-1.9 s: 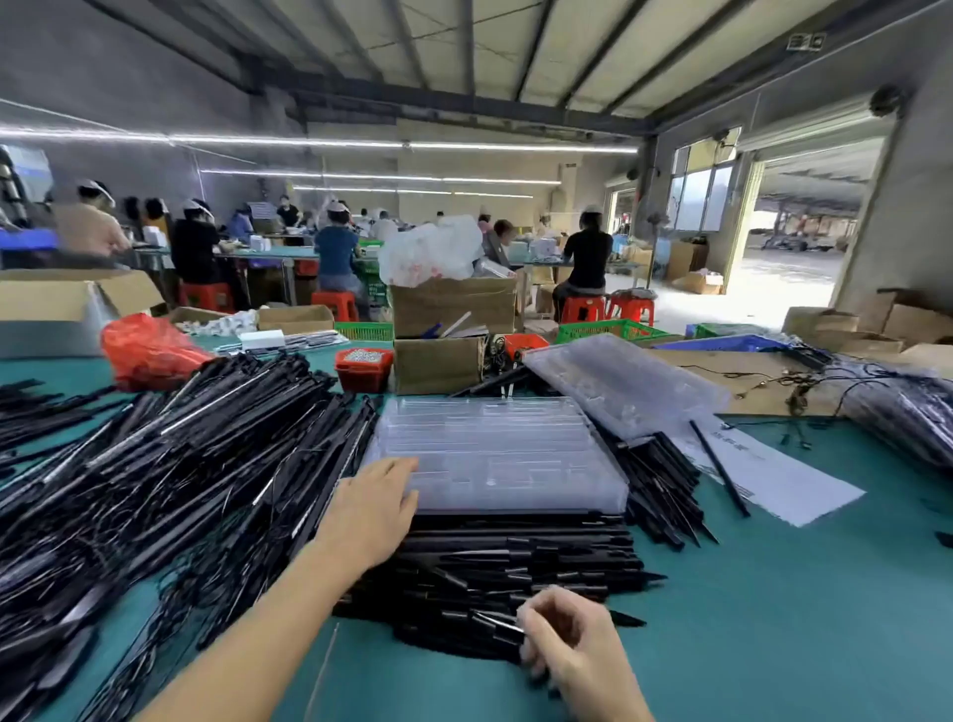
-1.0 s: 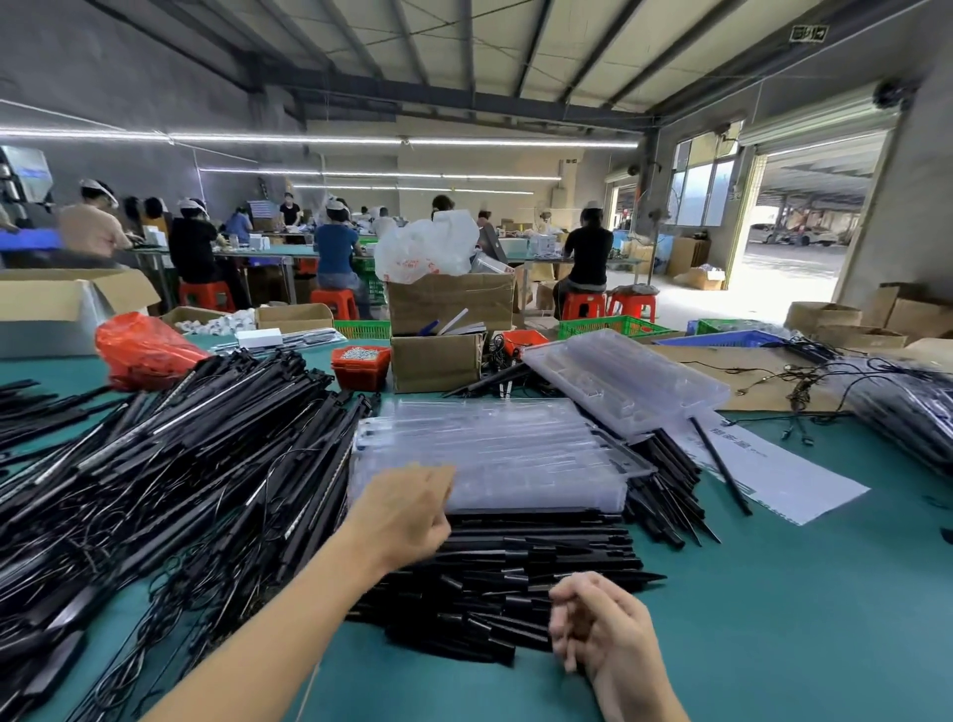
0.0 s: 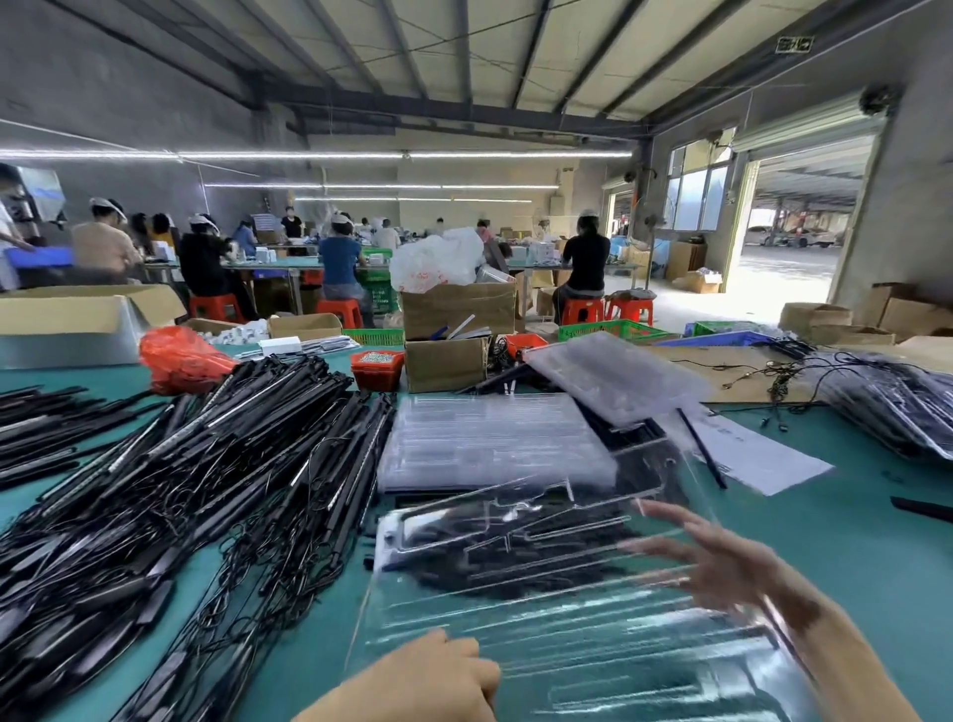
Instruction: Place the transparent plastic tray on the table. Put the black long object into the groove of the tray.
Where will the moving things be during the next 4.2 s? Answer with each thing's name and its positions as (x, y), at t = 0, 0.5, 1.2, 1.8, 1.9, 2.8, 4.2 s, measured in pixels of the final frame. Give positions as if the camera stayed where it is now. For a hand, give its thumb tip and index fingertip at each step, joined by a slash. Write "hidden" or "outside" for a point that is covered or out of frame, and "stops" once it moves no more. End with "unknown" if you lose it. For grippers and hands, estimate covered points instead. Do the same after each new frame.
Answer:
transparent plastic tray: (573, 610) (537, 659) (544, 686) (525, 690) stops
left hand: outside/(496, 714) (435, 600)/(416, 544) (440, 640)/(412, 573) (459, 615)/(421, 572) (460, 609)/(421, 563) (451, 594)/(455, 591) (472, 627)/(474, 569)
right hand: (675, 538)/(626, 513) (662, 670)/(684, 624) (648, 601)/(635, 571) (617, 583)/(623, 576) (615, 576)/(619, 571) (611, 517)/(602, 512) (575, 507)/(566, 494)

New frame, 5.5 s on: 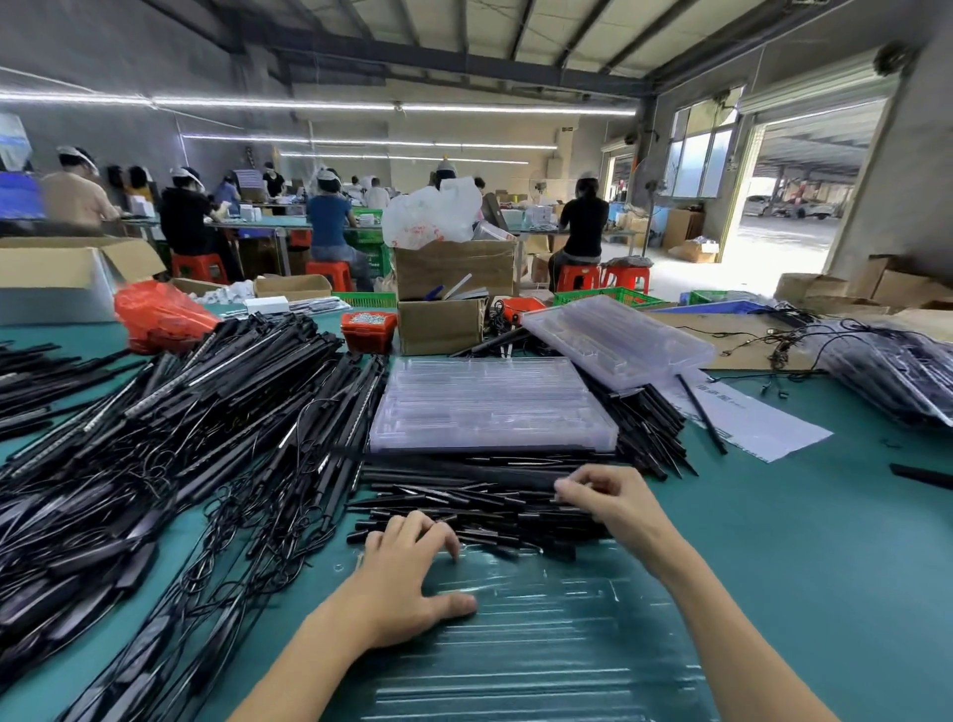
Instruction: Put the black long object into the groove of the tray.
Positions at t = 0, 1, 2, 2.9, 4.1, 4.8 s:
long black tube: (469, 472) (552, 675) (524, 706) (500, 714) stops
short black pointed stake: hidden (550, 559) (550, 559) (547, 551) outside outside
left hand: (479, 597)/(460, 559) (449, 693)/(435, 665) outside/(419, 683) (528, 584)/(522, 527) outside (372, 540)/(361, 518)
right hand: (551, 481)/(562, 503) (589, 668)/(606, 656) (560, 608)/(595, 602) (550, 567)/(562, 567) (561, 531)/(565, 562) (563, 532)/(565, 563)

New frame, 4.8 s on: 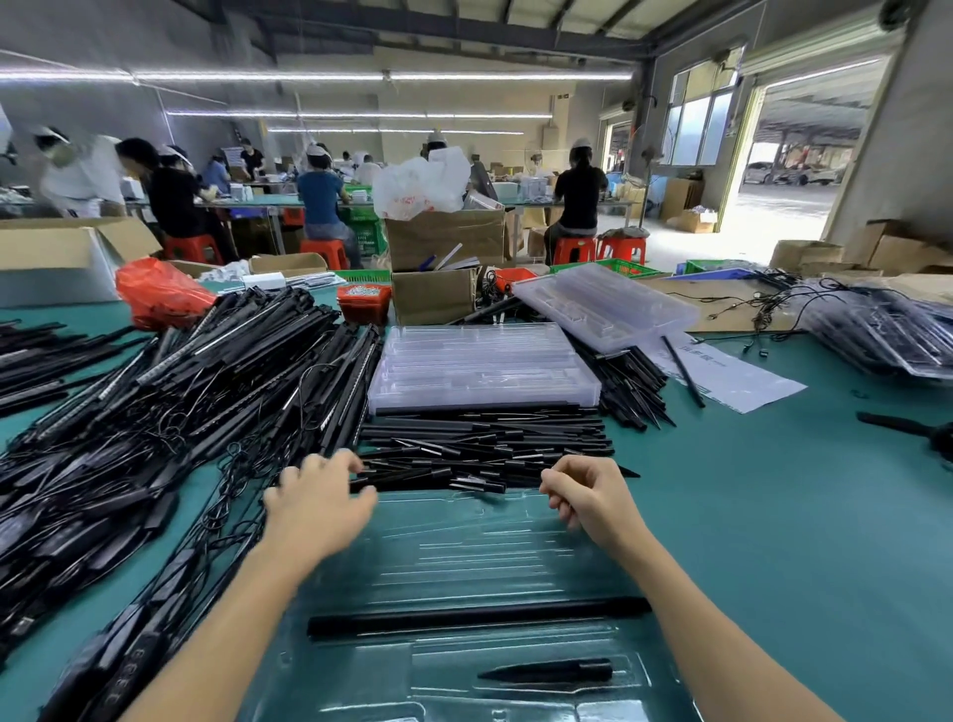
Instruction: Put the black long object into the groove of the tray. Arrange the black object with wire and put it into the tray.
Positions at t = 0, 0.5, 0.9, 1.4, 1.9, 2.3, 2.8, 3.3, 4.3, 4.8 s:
black multi-arm LED lamp with cable: hidden hidden hidden hidden (334, 389) (333, 381) (368, 342) (483, 367) (487, 444) (463, 524)
left hand: (372, 483)/(361, 466) (298, 479)/(294, 468) (339, 433)/(331, 424) (349, 439)/(331, 441) (341, 420)/(315, 439) (314, 416)/(300, 450) (338, 398)/(341, 416) (395, 431)/(395, 432) (319, 447)/(316, 499) (358, 558)/(340, 573)
right hand: (544, 471)/(545, 497) (578, 480)/(583, 502) (578, 482)/(585, 507) (580, 490)/(585, 512) (581, 491)/(584, 511) (582, 488)/(583, 510) (577, 482)/(581, 502) (432, 393)/(451, 387) (468, 432)/(470, 452) (442, 508)/(447, 531)

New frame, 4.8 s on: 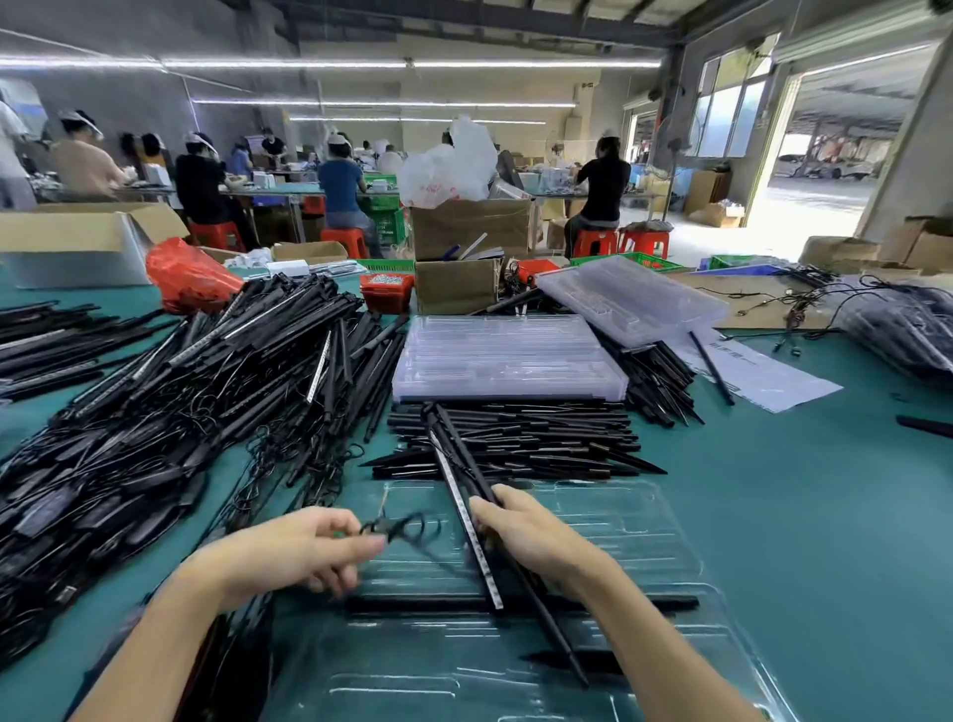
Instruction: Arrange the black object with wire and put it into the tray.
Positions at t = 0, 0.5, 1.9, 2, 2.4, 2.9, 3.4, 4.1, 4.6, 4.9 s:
black multi-arm LED lamp with cable: (491, 514) (496, 509) (589, 420) (587, 419) (540, 437) (531, 408) (492, 401) (454, 426) (397, 463) (413, 469)
left hand: (389, 543)/(368, 557) (266, 585)/(270, 598) (300, 704)/(287, 688) outside/(292, 693) (262, 604)/(242, 635) (447, 530)/(437, 561) (413, 244)/(426, 273) (326, 328)/(328, 332) (285, 363)/(289, 369) (298, 397)/(314, 396)
right hand: (469, 497)/(475, 520) (474, 490)/(478, 514) (592, 385)/(578, 395) (586, 386)/(573, 395) (536, 406)/(525, 423) (520, 371)/(516, 400) (480, 377)/(478, 416) (557, 494)/(515, 559) (544, 478)/(535, 493) (583, 601)/(480, 434)

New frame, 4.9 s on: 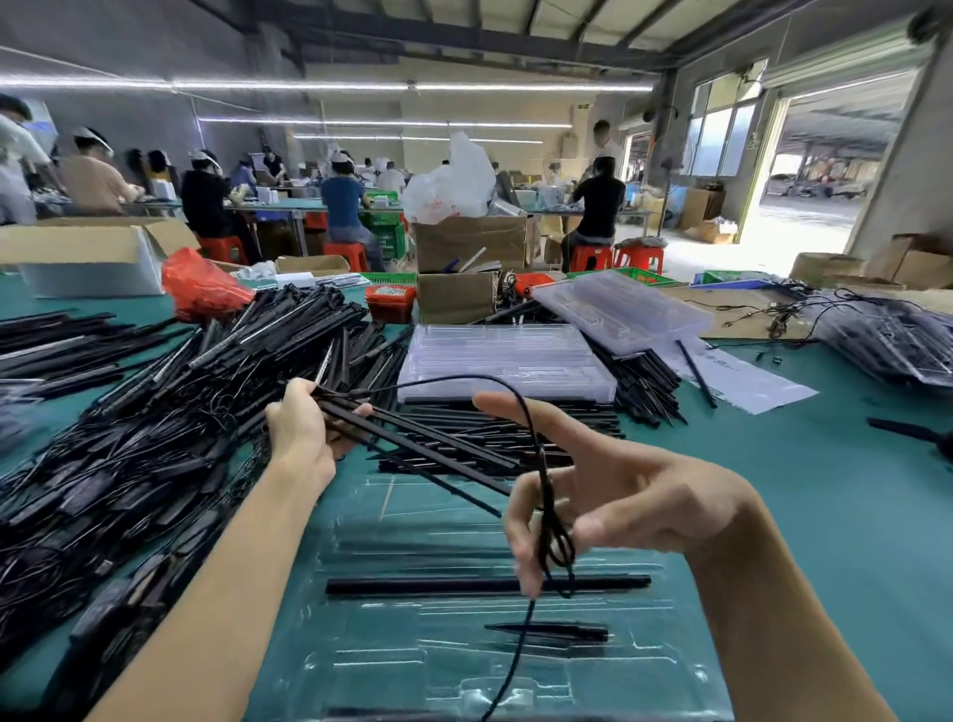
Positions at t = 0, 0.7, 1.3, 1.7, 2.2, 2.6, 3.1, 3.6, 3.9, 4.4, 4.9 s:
black multi-arm LED lamp with cable: (420, 451) (445, 493) (456, 465) (465, 465) (470, 521) (495, 539) (497, 564) (497, 577) (497, 587) (494, 583) (502, 583)
left hand: (315, 392)/(327, 393) (322, 459)/(325, 461) (331, 439)/(336, 439) (314, 423)/(354, 424) (331, 456)/(369, 460) (366, 486)/(371, 500) (377, 531)/(377, 535) (380, 526)/(368, 549) (387, 538)/(350, 551) (467, 544)/(456, 561) (518, 544)/(537, 528)
right hand: (561, 536)/(479, 409) (563, 400)/(523, 372) (637, 380)/(656, 358) (675, 311)/(679, 294) (672, 302)/(683, 280) (648, 325)/(662, 307) (635, 344)/(644, 321) (630, 345)/(640, 324) (626, 350)/(635, 329) (590, 374)/(587, 358) (579, 347)/(581, 344)

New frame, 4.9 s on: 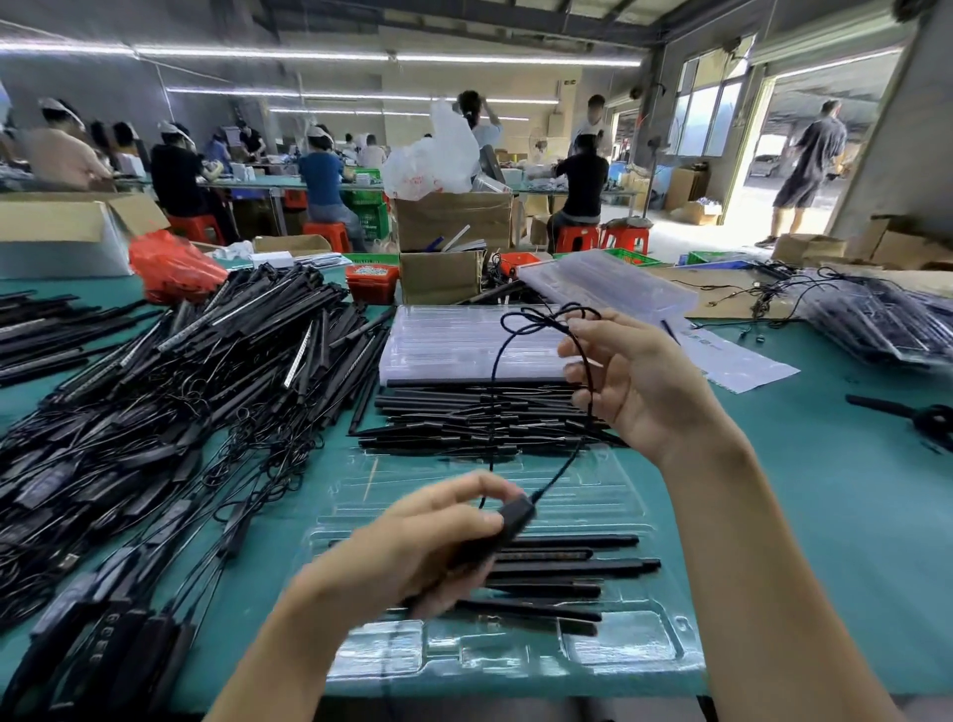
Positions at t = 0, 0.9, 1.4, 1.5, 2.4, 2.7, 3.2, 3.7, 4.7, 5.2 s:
left hand: (502, 529)/(522, 511) (504, 567)/(494, 548) (496, 598)/(501, 606) (514, 602)/(508, 599) (499, 660)/(506, 632) (501, 648)/(499, 643) (473, 534)/(468, 526) (429, 449)/(430, 444) (447, 422)/(433, 397) (484, 446)/(474, 423)
right hand: (565, 325)/(567, 321) (586, 452)/(605, 451) (582, 471)/(585, 468) (582, 471)/(584, 467) (590, 507)/(588, 498) (586, 508)/(581, 501) (594, 502)/(592, 498) (548, 464)/(573, 485) (537, 430)/(557, 415) (540, 405)/(557, 416)

